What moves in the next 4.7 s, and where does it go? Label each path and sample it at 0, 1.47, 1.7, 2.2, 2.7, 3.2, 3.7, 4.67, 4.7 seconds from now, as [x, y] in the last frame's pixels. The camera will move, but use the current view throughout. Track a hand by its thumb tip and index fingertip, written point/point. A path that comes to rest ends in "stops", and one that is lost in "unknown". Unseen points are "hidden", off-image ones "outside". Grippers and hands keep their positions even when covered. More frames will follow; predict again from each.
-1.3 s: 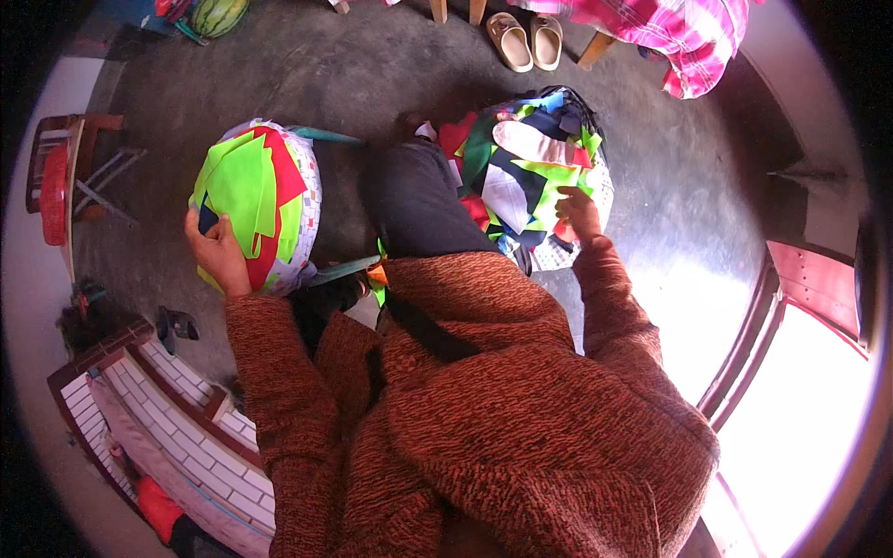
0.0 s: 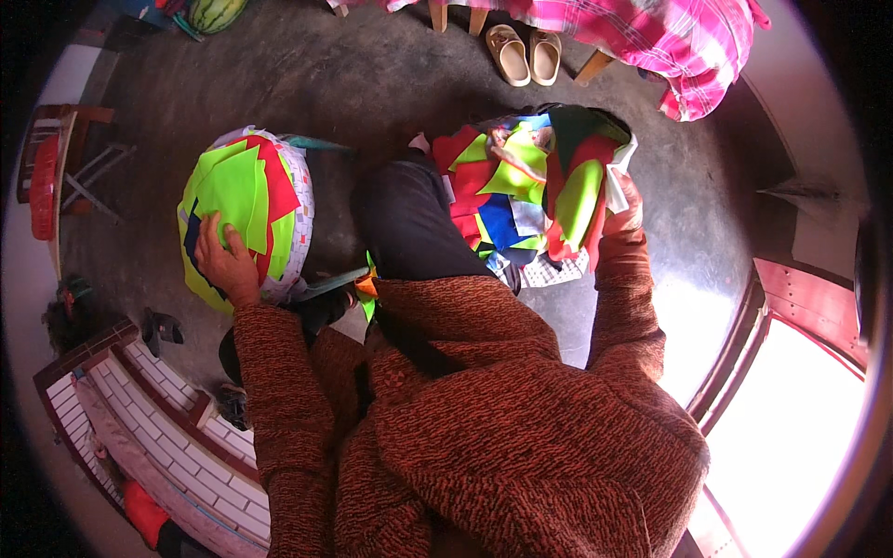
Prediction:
neon green fabric piece: hidden hidden hidden [537, 185] [542, 212] [551, 174] [570, 171] [349, 244] [349, 242]
red insole: hidden [517, 188] [542, 171] hidden hidden hidden hidden hidden hidden
dark green fabric piece: [572, 130] [499, 158] [499, 158] [499, 158] [499, 158] [499, 158] [499, 158] hidden hidden
left hand: [227, 227]/[216, 214] [241, 236]/[224, 224] [242, 226]/[225, 215] [235, 229]/[220, 217] [234, 226]/[219, 213] [232, 225]/[219, 211] [233, 225]/[219, 211] [322, 279]/[342, 230] [325, 277]/[339, 230]
right hand: [616, 172]/[601, 162] [529, 200]/[535, 186] [553, 176]/[555, 164] [554, 150]/[558, 139] [557, 199]/[564, 170] [564, 185]/[567, 164] [588, 158]/[593, 151] [354, 244]/[338, 190] [357, 241]/[341, 190]

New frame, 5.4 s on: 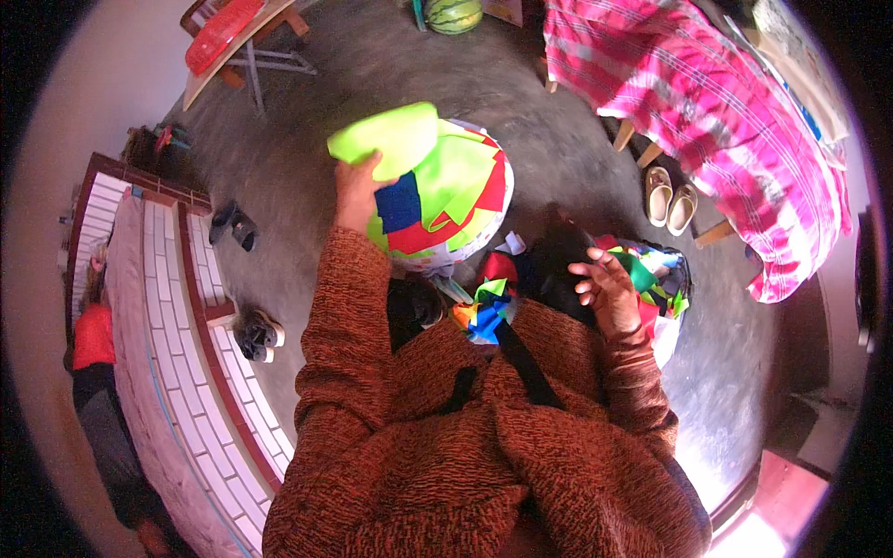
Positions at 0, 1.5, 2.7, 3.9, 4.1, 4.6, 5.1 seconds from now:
neon green fabric piece: [386, 137] [388, 162] stops
red insole: hidden hidden [678, 263] [516, 287] [518, 286] [525, 284] [468, 253]
dark green fabric piece: hidden [640, 277] hidden [551, 312] [554, 308] [564, 303] [545, 279]
left hand: [380, 151]/[373, 139] [421, 189]/[410, 165] [422, 189]/[409, 163] [512, 290]/[494, 278] [511, 288]/[492, 273] [517, 291]/[502, 274] [472, 266]/[460, 260]
right hand: [598, 266]/[591, 253] [627, 299]/[633, 295] [721, 275]/[703, 253] [559, 283]/[551, 258] [564, 277]/[553, 255] [577, 263]/[560, 250] [566, 274]/[561, 256]

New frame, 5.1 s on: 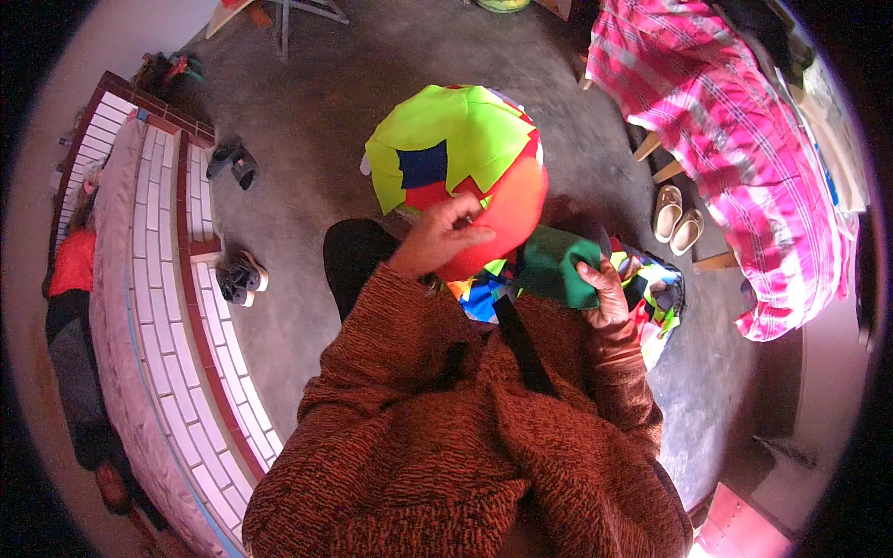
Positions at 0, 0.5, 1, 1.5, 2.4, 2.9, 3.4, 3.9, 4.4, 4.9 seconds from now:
red insole: [500, 220] [430, 168] [406, 182] stops
dark green fabric piece: [557, 266] [564, 263] [567, 246] [532, 212] [459, 162] stops
left hand: [492, 236]/[480, 228] [419, 172]/[424, 148] [480, 231]/[486, 215] [488, 223]/[501, 212] [397, 163]/[367, 140] [458, 174]/[455, 145] stops
right hand: [581, 265]/[578, 247] [579, 261]/[575, 246] [579, 259]/[574, 228] [567, 220]/[561, 193] [599, 217]/[594, 186] [659, 328]/[658, 321] [619, 302]/[621, 308] [621, 305]/[632, 300] [614, 304]/[616, 304] [652, 313]/[658, 309]

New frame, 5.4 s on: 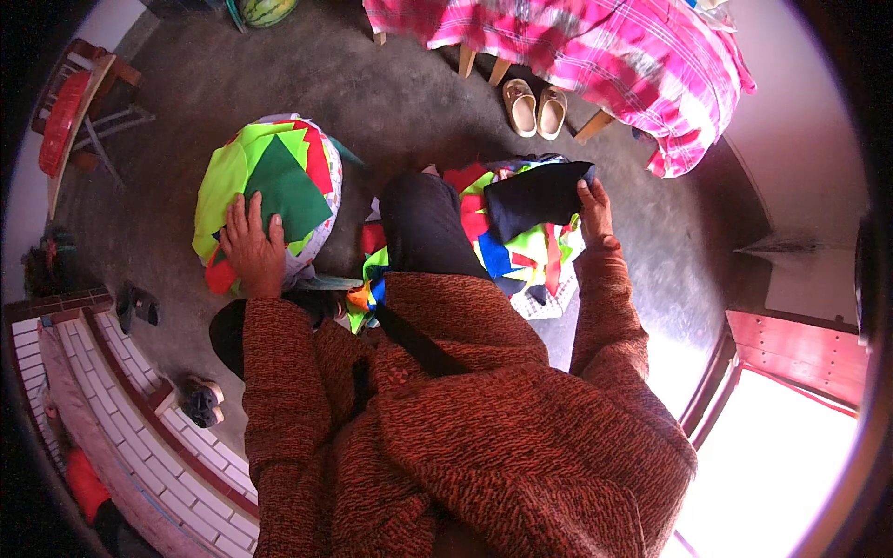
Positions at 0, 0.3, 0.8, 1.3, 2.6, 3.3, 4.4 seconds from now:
long navy fabric piece: [536, 197] [557, 183] [486, 112] [278, 158] [261, 155] stops
neon green fabric piece: hidden hidden hidden hidden [516, 210] [516, 210] [556, 200]
left hand: [276, 216]/[255, 193] [276, 214]/[254, 191] [372, 200]/[407, 175] [259, 238]/[268, 196] [241, 202]/[219, 183] [248, 206]/[234, 185] [245, 208]/[232, 187]
right hand: [581, 181]/[573, 174] [606, 146]/[588, 135] [614, 12]/outside outside/[258, 22] [543, 120]/[538, 116] [503, 260]/[506, 239] [569, 235]/[567, 226]

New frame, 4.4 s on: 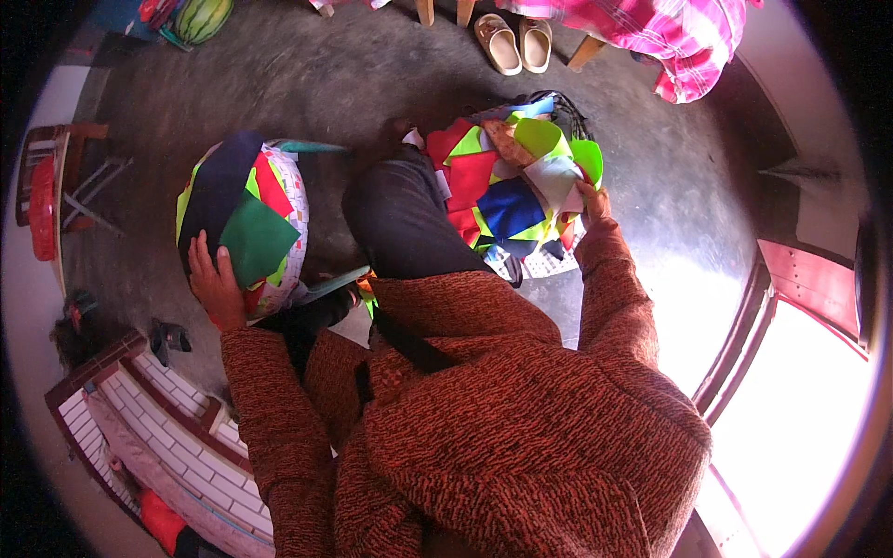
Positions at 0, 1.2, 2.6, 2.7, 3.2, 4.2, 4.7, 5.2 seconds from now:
neon green fabric piece: [555, 145] [543, 172] [517, 176] [517, 176] [546, 163] [395, 217] [368, 214] [185, 200]
left hand: [220, 249]/[203, 231] [219, 248]/[202, 230] [220, 247]/[204, 230] [220, 247]/[204, 231] [221, 247]/[205, 230] [360, 217]/[340, 202] [325, 181]/[326, 168] [170, 235]/[163, 224]
right hand: [578, 181]/[574, 170] [540, 216]/[546, 195] [540, 184]/[547, 175] [538, 185]/[547, 176] [578, 162]/[581, 156] [421, 309]/[402, 299] [423, 315]/[413, 312] [422, 305]/[412, 299]

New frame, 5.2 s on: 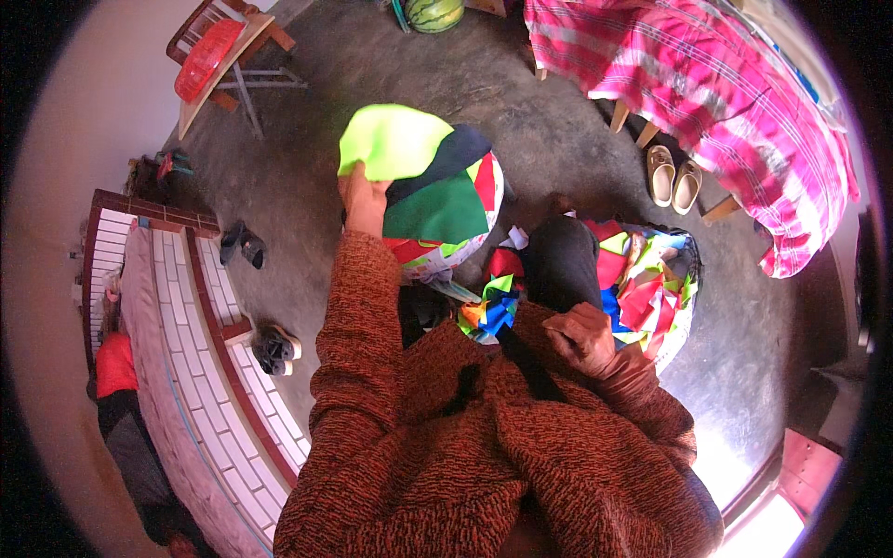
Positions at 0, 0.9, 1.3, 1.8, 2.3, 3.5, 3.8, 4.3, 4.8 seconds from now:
bunch of floral, white and neon fabric scraps: hidden hidden [646, 258] [647, 260] [660, 274] [671, 210] [564, 262] [544, 278] [553, 289]
left hand: [364, 155]/[359, 143] [410, 176]/[392, 154] [419, 181]/[405, 160] [419, 184]/[407, 164] [421, 180]/[406, 161] [558, 247]/[566, 225] [535, 276]/[551, 265] [561, 291]/[559, 259] [542, 297]/[539, 259]
right hand: [554, 335]/[552, 325] [589, 299]/[587, 292] [633, 287]/[644, 281] [633, 266]/[648, 270] [681, 277]/[673, 274] [653, 243]/[653, 232] [530, 310]/[550, 258] [573, 312]/[568, 284] [619, 298]/[618, 283]

